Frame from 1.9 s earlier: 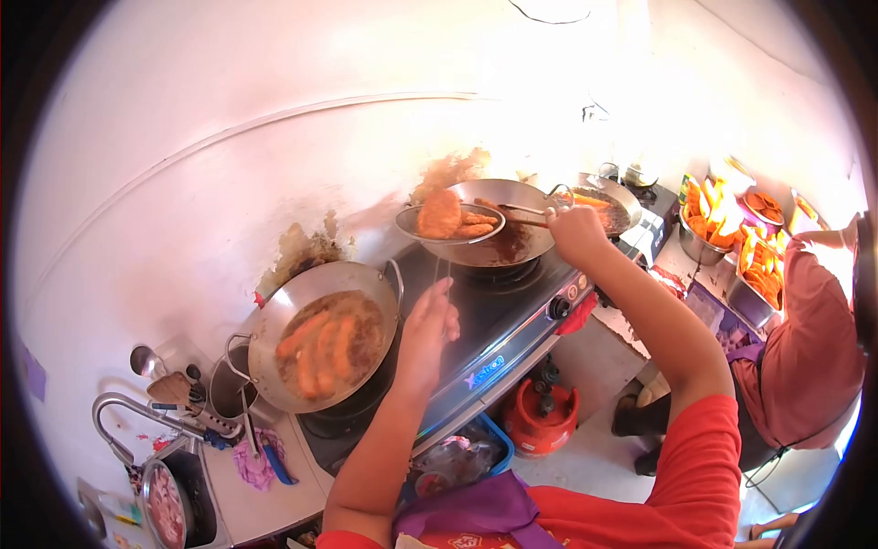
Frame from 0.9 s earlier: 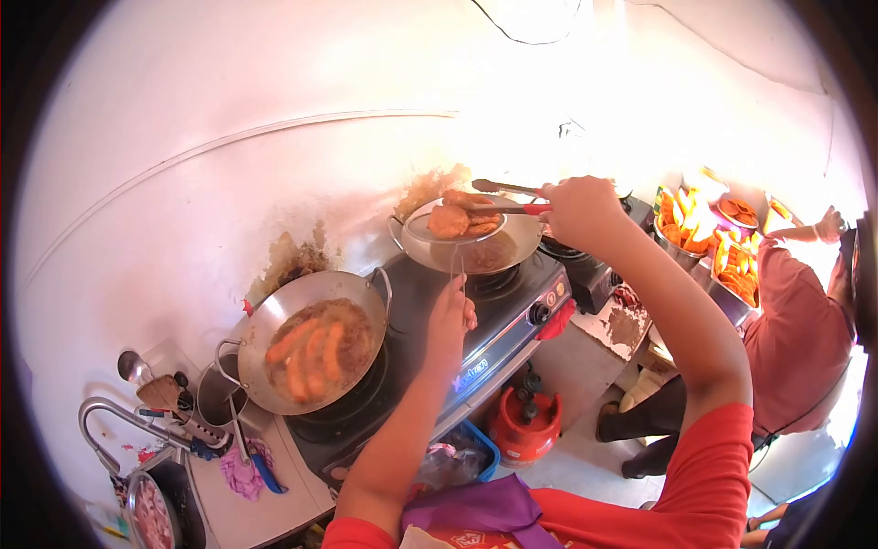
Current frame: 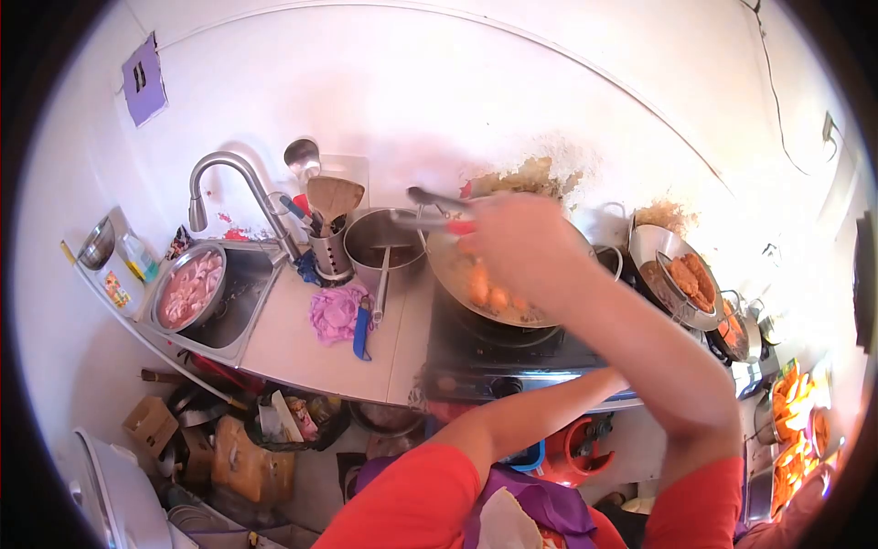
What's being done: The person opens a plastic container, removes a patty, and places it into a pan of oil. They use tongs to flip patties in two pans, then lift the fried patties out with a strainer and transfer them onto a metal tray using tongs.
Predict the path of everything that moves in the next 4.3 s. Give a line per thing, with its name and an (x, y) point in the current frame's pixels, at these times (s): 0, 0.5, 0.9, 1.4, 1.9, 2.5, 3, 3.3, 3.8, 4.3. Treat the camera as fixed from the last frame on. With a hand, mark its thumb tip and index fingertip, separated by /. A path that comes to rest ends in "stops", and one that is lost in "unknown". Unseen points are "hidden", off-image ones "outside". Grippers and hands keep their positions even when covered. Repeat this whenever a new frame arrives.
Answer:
wire mesh strainer: (685, 285) (677, 282) (693, 269) (705, 273) (706, 273) (712, 274) (706, 275) (704, 275) (713, 264) (579, 239)
red-handled metal tongs: (442, 214) (405, 242) (386, 257) stops
broad fried patty: (682, 277) (674, 274) (689, 261) (703, 265) (703, 264) (708, 265) (701, 267) (701, 267) (709, 256) (570, 224)
long fried patty: (700, 274) (694, 272) (712, 259) (724, 266) (725, 266) (732, 270) (723, 271) (722, 271) (732, 259) (617, 232)
small fried patty: (701, 294) (694, 298) (706, 286) (716, 292) (717, 291) (722, 293) (714, 293) (714, 294) (723, 282) (600, 261)
left hand: (667, 334)/(671, 328) (659, 325)/(665, 323) (665, 318)/(670, 314) (674, 323)/(676, 316) (673, 320)/(676, 315) (672, 318)/(678, 315) (670, 318)/(675, 315) (670, 321)/(675, 316) (672, 311)/(680, 305) (482, 293)/(520, 283)
right hand: (485, 252)/(490, 243) (396, 255)/(396, 248) (746, 328)/(746, 322) (676, 387)/(689, 381) (677, 393)/(695, 379) (545, 494)/(559, 481) (532, 511)/(540, 500) (533, 516)/(542, 507) (519, 520)/(528, 510) (443, 514)/(454, 506)

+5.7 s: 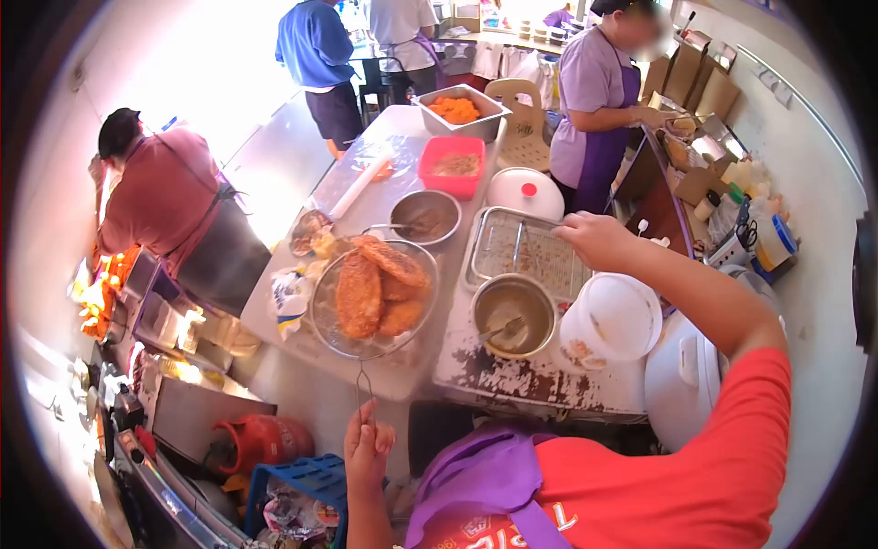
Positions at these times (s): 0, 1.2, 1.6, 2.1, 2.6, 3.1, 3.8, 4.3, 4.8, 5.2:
wire mesh strainer: (373, 296) (507, 229) (524, 212) (527, 205) (494, 196) (441, 222) (359, 270) (187, 495) outside outside
silver serving tongs: hidden (555, 227) (567, 234) (580, 247) (582, 238) (583, 259) hidden hidden hidden hidden
broad fried patty: (358, 295) (489, 252) (507, 252) (522, 255) (523, 255) (523, 255) (523, 255) hidden hidden hidden
long fried patty: (392, 261) (518, 239) (530, 245) (546, 264) (550, 265) (550, 265) (550, 265) hidden hidden hidden
small fried patty: (401, 317) (506, 279) (505, 269) (501, 260) (492, 256) (492, 256) (492, 256) hidden hidden hidden
left hand: (364, 427)/(371, 399) (466, 279)/(473, 278) (489, 234)/(485, 235) (494, 215)/(487, 217) (455, 217)/(450, 219) (402, 281)/(406, 278) (363, 376)/(373, 360) outside/(298, 531) outside outside
right hand: (575, 247)/(559, 236) (573, 229)/(574, 240) (583, 233)/(584, 243) (602, 252)/(606, 257) (609, 246)/(609, 246) (600, 279)/(604, 280) (572, 195)/(555, 176) (278, 546)/(281, 542) outside outside

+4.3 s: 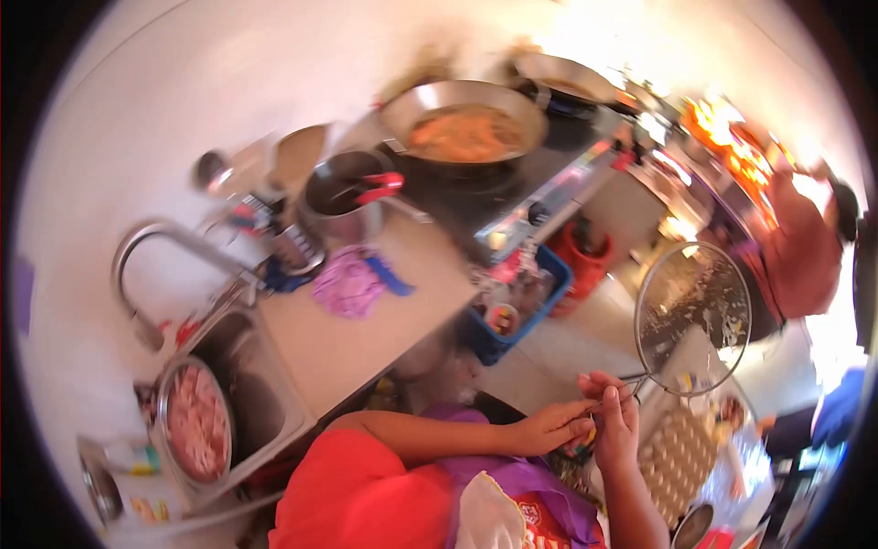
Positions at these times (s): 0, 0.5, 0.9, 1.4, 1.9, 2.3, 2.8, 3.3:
wire mesh strainer: (693, 318) (286, 331) (225, 370) (267, 368) (342, 164) (335, 179) (455, 151) hidden
left hand: (592, 422)/(609, 413) (423, 409)/(433, 399) (394, 444)/(393, 427) (393, 444)/(391, 428) (416, 403)/(415, 386) (430, 404)/(433, 390) (484, 373)/(485, 374) (486, 287)/(480, 276)
right hand: (611, 390)/(597, 375) (350, 375)/(344, 375) (285, 357)/(265, 349) (305, 348)/(297, 347) (394, 168)/(400, 163) (370, 199)/(368, 196) (581, 235)/(576, 216) (512, 420)/(517, 413)

